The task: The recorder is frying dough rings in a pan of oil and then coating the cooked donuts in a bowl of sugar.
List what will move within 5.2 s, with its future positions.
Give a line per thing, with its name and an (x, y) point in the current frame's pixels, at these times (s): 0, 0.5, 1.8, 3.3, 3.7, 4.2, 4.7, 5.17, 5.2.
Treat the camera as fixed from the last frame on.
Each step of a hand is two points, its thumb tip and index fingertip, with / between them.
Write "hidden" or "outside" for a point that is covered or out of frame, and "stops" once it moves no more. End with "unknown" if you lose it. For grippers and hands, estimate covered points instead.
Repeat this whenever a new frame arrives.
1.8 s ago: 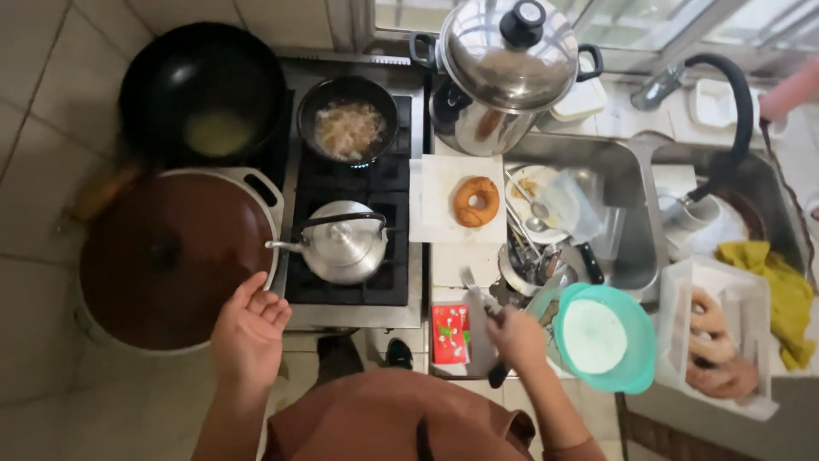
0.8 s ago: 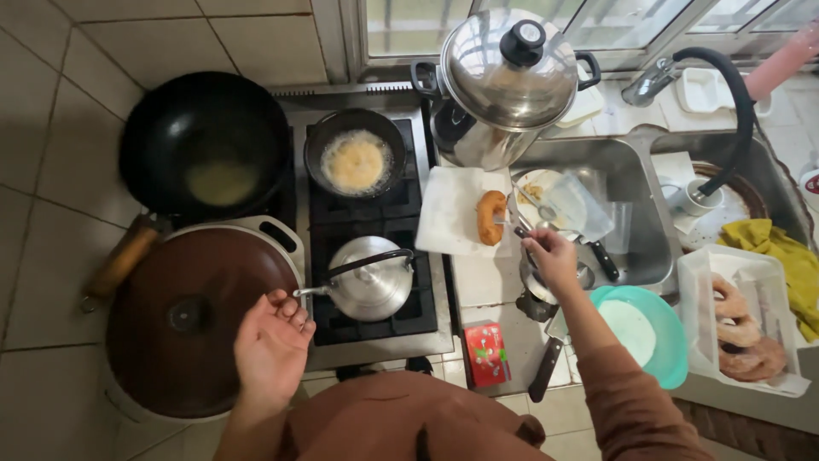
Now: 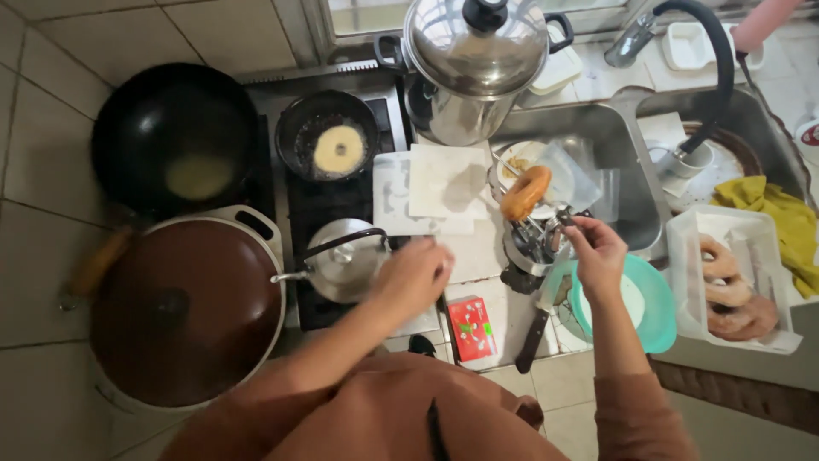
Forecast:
golden fried donut: (526, 193) (625, 286) (641, 293) (600, 285) (537, 311) (547, 317) (511, 278) (530, 304) (528, 301)
teal plastic sugar bowl: (624, 305) (624, 305) (624, 305) (617, 295) (549, 297) (538, 294) (528, 269) (537, 288) (532, 284)
dark-handled fork: (557, 215) (669, 318) (692, 318) (509, 299) hidden hidden hidden hidden hidden
white paper towel: (433, 188) (434, 191) (459, 185) stops
left hand: (446, 269)/(448, 265) (457, 189)/(457, 193) (534, 270)/(535, 254) (488, 329)/(486, 312) (500, 269)/(509, 251) (460, 247)/(492, 242) (443, 246)/(478, 245) (474, 245)/(504, 251) (473, 243)/(502, 250)
right hand: (568, 231)/(571, 221) (662, 340)/(668, 331) (673, 336)/(686, 328) (650, 337)/(669, 319) (613, 318)/(627, 291) (595, 303)/(605, 255) (579, 309)/(602, 267) (579, 263)/(591, 233) (579, 259)/(592, 230)

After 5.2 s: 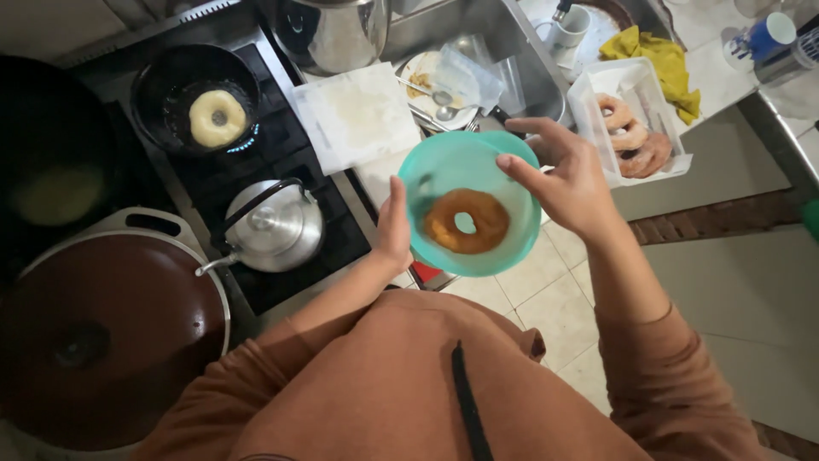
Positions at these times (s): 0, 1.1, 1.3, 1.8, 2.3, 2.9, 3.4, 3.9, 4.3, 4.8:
golden fried donut: (466, 222) (444, 187) (449, 209) (477, 205) (459, 195) (454, 206) (466, 213) (481, 210) (476, 226) (474, 220)
teal plastic sugar bowl: (467, 204) (467, 176) (469, 189) (486, 180) (466, 181) (465, 188) (477, 188) (492, 189) (499, 210) (491, 216)
left hand: (396, 180)/(429, 178) (378, 178)/(418, 170) (378, 166)/(423, 161) (383, 177)/(424, 171) (384, 185)/(427, 177) (385, 185)/(428, 180) (387, 181)/(435, 175) (402, 183)/(442, 183) (424, 191)/(444, 192) (425, 193)/(444, 201)
right hand: (503, 161)/(509, 127) (518, 177)/(524, 137) (508, 166)/(505, 134) (537, 178)/(533, 156) (512, 173)/(517, 136) (506, 165)/(509, 133) (512, 141)/(507, 118) (536, 144)/(544, 124) (480, 212)/(465, 181) (495, 217)/(491, 191)

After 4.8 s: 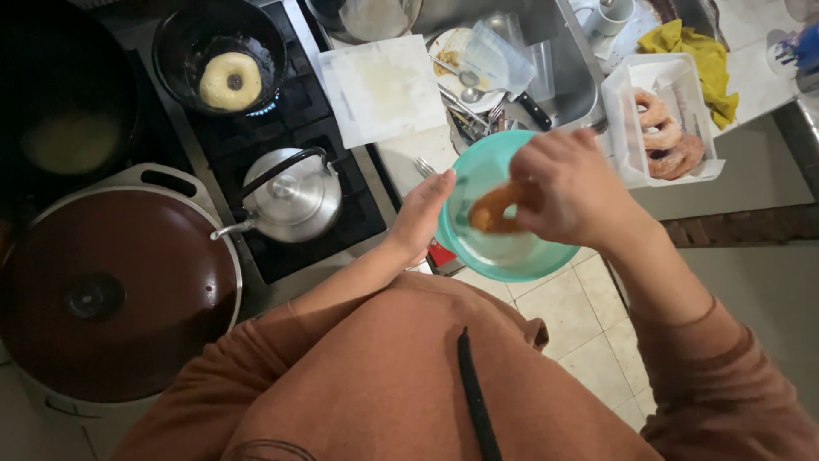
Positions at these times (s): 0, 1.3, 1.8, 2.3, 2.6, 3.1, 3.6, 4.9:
golden fried donut: (500, 209) (486, 196) (465, 196) (485, 204) (475, 193) (462, 186) (476, 201) (480, 187)
teal plastic sugar bowl: (512, 205) (485, 171) (483, 181) (498, 180) (476, 165) (488, 177) (499, 178) (500, 167)
left hand: (447, 175)/(465, 185) (397, 165)/(434, 158) (387, 157)/(432, 154) (400, 156)/(443, 155) (398, 158)/(443, 155) (400, 151)/(447, 146) (404, 154)/(447, 152) (433, 165)/(445, 165)
right hand: (522, 207)/(523, 180) (534, 133)/(533, 99) (501, 133)/(500, 99) (531, 147)/(530, 106) (509, 115)/(520, 70) (508, 125)/(496, 101) (527, 142)/(523, 112) (498, 175)/(505, 161)

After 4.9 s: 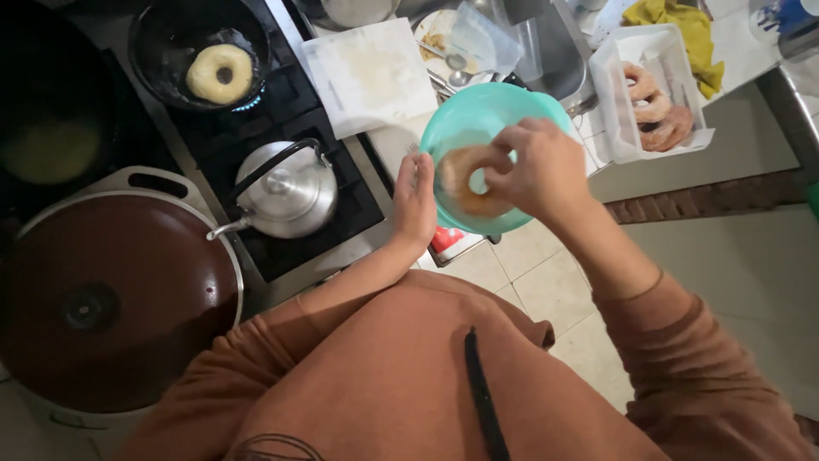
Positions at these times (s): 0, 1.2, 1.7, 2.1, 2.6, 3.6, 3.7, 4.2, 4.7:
golden fried donut: (473, 181) (473, 185) (471, 189) (479, 156) (472, 170) (467, 172) (468, 173) (469, 166) (481, 179)
teal plastic sugar bowl: (494, 158) (492, 167) (494, 172) (494, 177) (481, 184) (482, 189) (482, 190) (481, 182) (493, 197)
left hand: (423, 159)/(436, 158) (410, 162)/(429, 169) (415, 162)/(430, 163) (420, 163)/(432, 171) (407, 156)/(431, 162) (417, 161)/(431, 171) (417, 162)/(433, 174) (417, 160)/(430, 172) (432, 169)/(435, 181)
right hand: (492, 167)/(499, 152) (515, 215)/(506, 211) (500, 226)/(487, 162) (464, 210)/(460, 167) (485, 253)/(455, 239) (486, 183)/(481, 173) (486, 180)/(484, 169) (475, 240)/(489, 228) (492, 155)/(492, 147)

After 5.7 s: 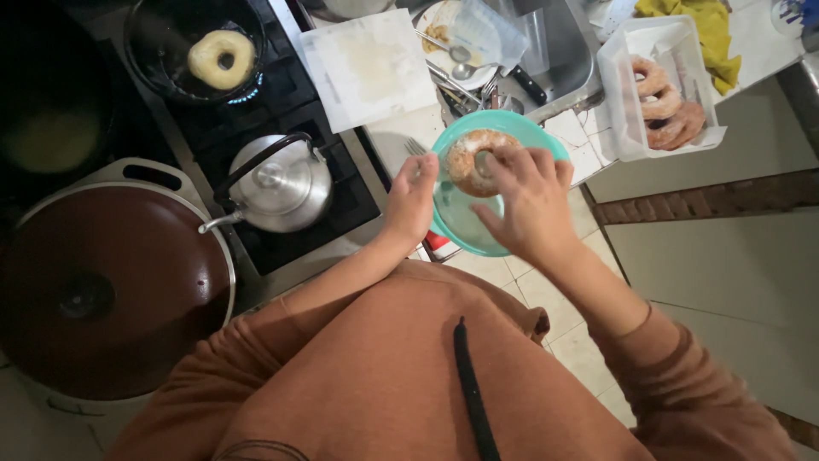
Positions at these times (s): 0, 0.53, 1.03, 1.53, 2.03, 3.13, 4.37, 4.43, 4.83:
golden fried donut: (484, 161) (480, 157) (481, 165) (501, 195) (573, 195) (700, 66) (680, 53) stops
teal plastic sugar bowl: (496, 182) (494, 176) (496, 187) (497, 197) (554, 192) (607, 154) (580, 150) (587, 158) (586, 153)
left hand: (430, 160)/(439, 167) (424, 156)/(435, 168) (432, 162)/(440, 171) (440, 166)/(450, 172) (510, 164)/(507, 174) (559, 169)/(560, 158) (534, 148)/(526, 149) (534, 148)/(529, 155) (542, 148)/(532, 156)
right hand: (478, 214)/(483, 167) (461, 240)/(476, 180) (492, 215)/(489, 181) (525, 209)/(520, 205) (602, 234)/(614, 215) (721, 92)/(724, 58) (705, 134)/(704, 109) (707, 133)/(708, 107) (706, 126)/(704, 102)

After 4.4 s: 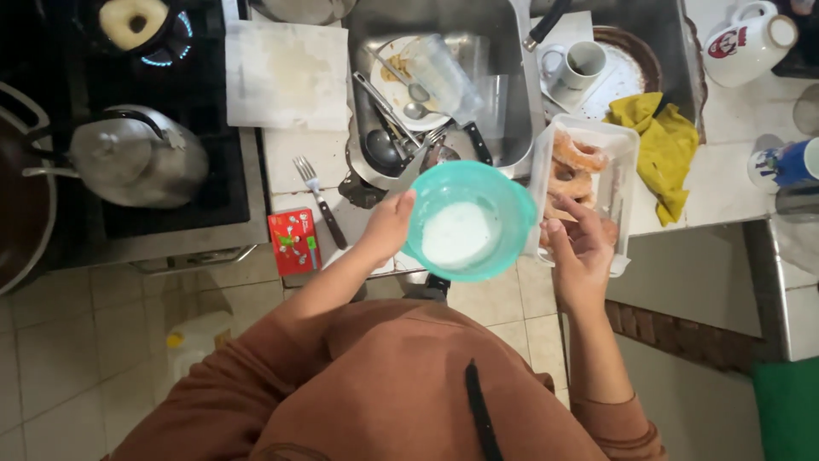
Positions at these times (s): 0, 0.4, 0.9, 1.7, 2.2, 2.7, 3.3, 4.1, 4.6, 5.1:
dark brown sugared donut: (591, 238) (591, 238) (591, 238) (591, 238) (591, 238) (591, 238) (591, 238) (590, 244) (578, 248) (583, 253)
left hand: (409, 189)/(414, 198) (415, 191)/(414, 199) (519, 196)/(504, 153) (422, 66)/(398, 14) (339, 145)/(406, 72) (482, 193)/(481, 200) (573, 230)/(567, 218) (559, 235)/(554, 224) (548, 216)/(548, 213) (544, 229)/(546, 221)
right hand: (552, 224)/(561, 199) (548, 216)/(554, 192) (497, 185)/(498, 151) (434, 113)/(408, 40) (391, 172)/(392, 104) (650, 203)/(658, 208) (662, 209)/(682, 195) (605, 242)/(612, 232) (588, 258)/(599, 251) (603, 237)/(600, 206)

